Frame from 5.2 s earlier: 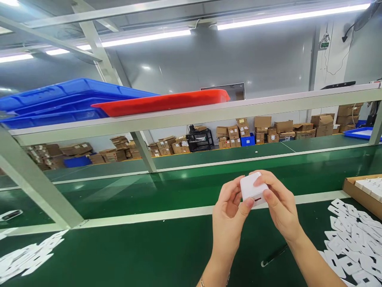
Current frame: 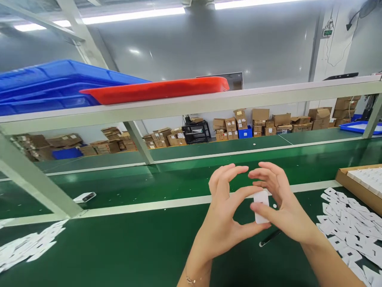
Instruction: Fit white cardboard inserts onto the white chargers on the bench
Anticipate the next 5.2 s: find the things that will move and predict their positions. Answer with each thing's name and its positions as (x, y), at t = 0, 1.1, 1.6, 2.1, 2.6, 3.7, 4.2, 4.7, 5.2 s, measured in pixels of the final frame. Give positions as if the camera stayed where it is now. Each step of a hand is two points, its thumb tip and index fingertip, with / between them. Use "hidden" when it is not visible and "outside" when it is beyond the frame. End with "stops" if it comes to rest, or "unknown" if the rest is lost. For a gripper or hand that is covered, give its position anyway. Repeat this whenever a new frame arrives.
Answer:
white slotted insert: (261, 206) (259, 192) (258, 194) (260, 192) (260, 198) (263, 199) (263, 200) (261, 194) (261, 188)
left hand: (260, 211)/(261, 192) (259, 193)/(258, 197) (255, 186)/(256, 198) (236, 176)/(245, 180) (237, 174)/(250, 181) (253, 194)/(263, 193) (252, 196)/(263, 195) (252, 187)/(260, 188) (252, 183)/(258, 184)
right hand: (251, 202)/(259, 165) (263, 189)/(265, 204) (262, 192)/(267, 206) (264, 189)/(270, 204) (262, 193)/(268, 208) (263, 195)/(269, 212) (264, 196)/(273, 210) (269, 183)/(267, 208) (260, 192)/(252, 175)

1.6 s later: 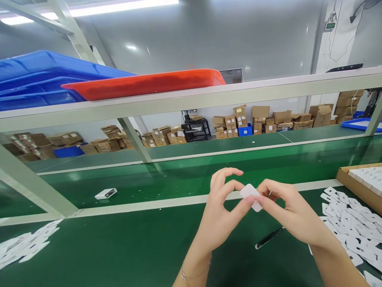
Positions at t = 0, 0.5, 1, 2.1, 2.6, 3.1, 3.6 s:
white slotted insert: (252, 198) (254, 195) (253, 201) (256, 204) (257, 204) (254, 197) (255, 190)
left hand: (248, 189)/(249, 201) (228, 177)/(237, 182) (228, 176)/(243, 183) (245, 198)/(257, 197) (244, 200)/(257, 199) (244, 190)/(254, 191) (245, 184)/(252, 185)
right hand: (256, 195)/(261, 210) (258, 192)/(265, 208) (256, 197)/(262, 213) (256, 199)/(263, 218) (258, 200)/(267, 216) (263, 186)/(261, 213) (253, 195)/(246, 176)

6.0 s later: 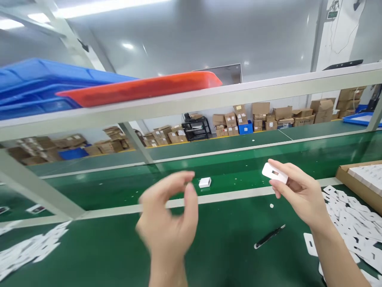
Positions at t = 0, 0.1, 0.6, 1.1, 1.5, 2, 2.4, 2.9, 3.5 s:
white USB charger: (205, 183) (205, 183) (221, 172) (235, 194) (235, 201) (233, 197) (238, 198) (248, 195) (251, 190)
white slotted insert: (275, 173) (275, 173) (272, 170) (252, 194) (239, 199) (237, 197) (241, 200) (253, 206) (256, 198)
right hand: (272, 181)/(267, 160) (273, 182)/(269, 159) (274, 176)/(264, 164) (252, 202)/(245, 184) (245, 206)/(231, 186) (253, 190)/(236, 176) (252, 192)/(239, 175) (264, 207)/(248, 182) (267, 192)/(251, 185)

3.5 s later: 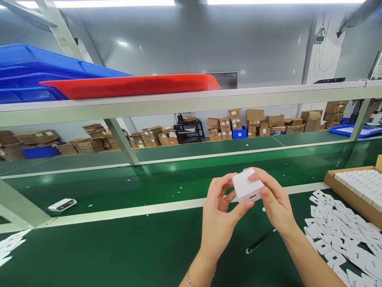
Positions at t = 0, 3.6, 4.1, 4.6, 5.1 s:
white slotted insert: hidden (348, 240) (250, 213) (255, 202) (248, 159)
left hand: (254, 199)/(240, 177) (224, 215)/(221, 199) (250, 207)/(254, 215) (243, 197)/(249, 192) (193, 189)/(202, 185)
right hand: (263, 189)/(247, 184) (345, 246)/(335, 234) (258, 225)/(239, 205) (262, 212)/(249, 192) (251, 165)/(245, 149)

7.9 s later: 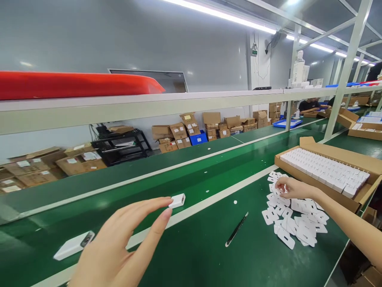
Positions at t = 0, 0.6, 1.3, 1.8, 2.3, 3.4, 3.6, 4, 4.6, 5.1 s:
white USB charger: (177, 201) (177, 201) (177, 201) (177, 201) hidden (186, 183) (189, 187) (180, 179) (175, 183) (179, 179)
white slotted insert: (282, 188) (209, 197) (213, 190) (241, 155) (244, 151) (198, 195) (200, 199) (200, 194) (200, 191) (202, 188)
left hand: (171, 207)/(171, 205) (201, 203)/(210, 198) (206, 195)/(213, 192) (210, 180)/(212, 176) unknown
right hand: (278, 196)/(278, 192) (221, 205)/(212, 188) (216, 196)/(202, 182) (239, 161)/(234, 155) (245, 155)/(239, 149) (202, 193)/(190, 182) (204, 196)/(192, 185) (208, 196)/(195, 183) (205, 189)/(192, 183) (208, 185)/(196, 178)

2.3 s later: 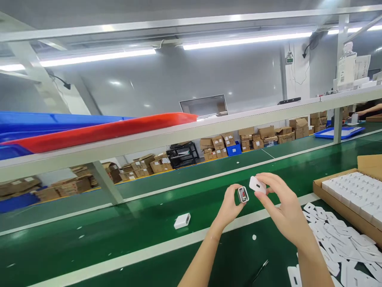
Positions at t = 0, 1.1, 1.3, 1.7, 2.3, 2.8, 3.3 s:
white USB charger: hidden (131, 274) (134, 279) (102, 286) (105, 282) (106, 280) hidden
white slotted insert: (258, 186) (192, 245) (192, 253) (193, 245) (194, 240) (197, 236) (201, 240)
right hand: (258, 191)/(253, 182) (193, 247)/(189, 223) (193, 252)/(186, 232) (201, 250)/(192, 228) (200, 239)/(190, 225) (204, 232)/(194, 221) (214, 231)/(204, 212)

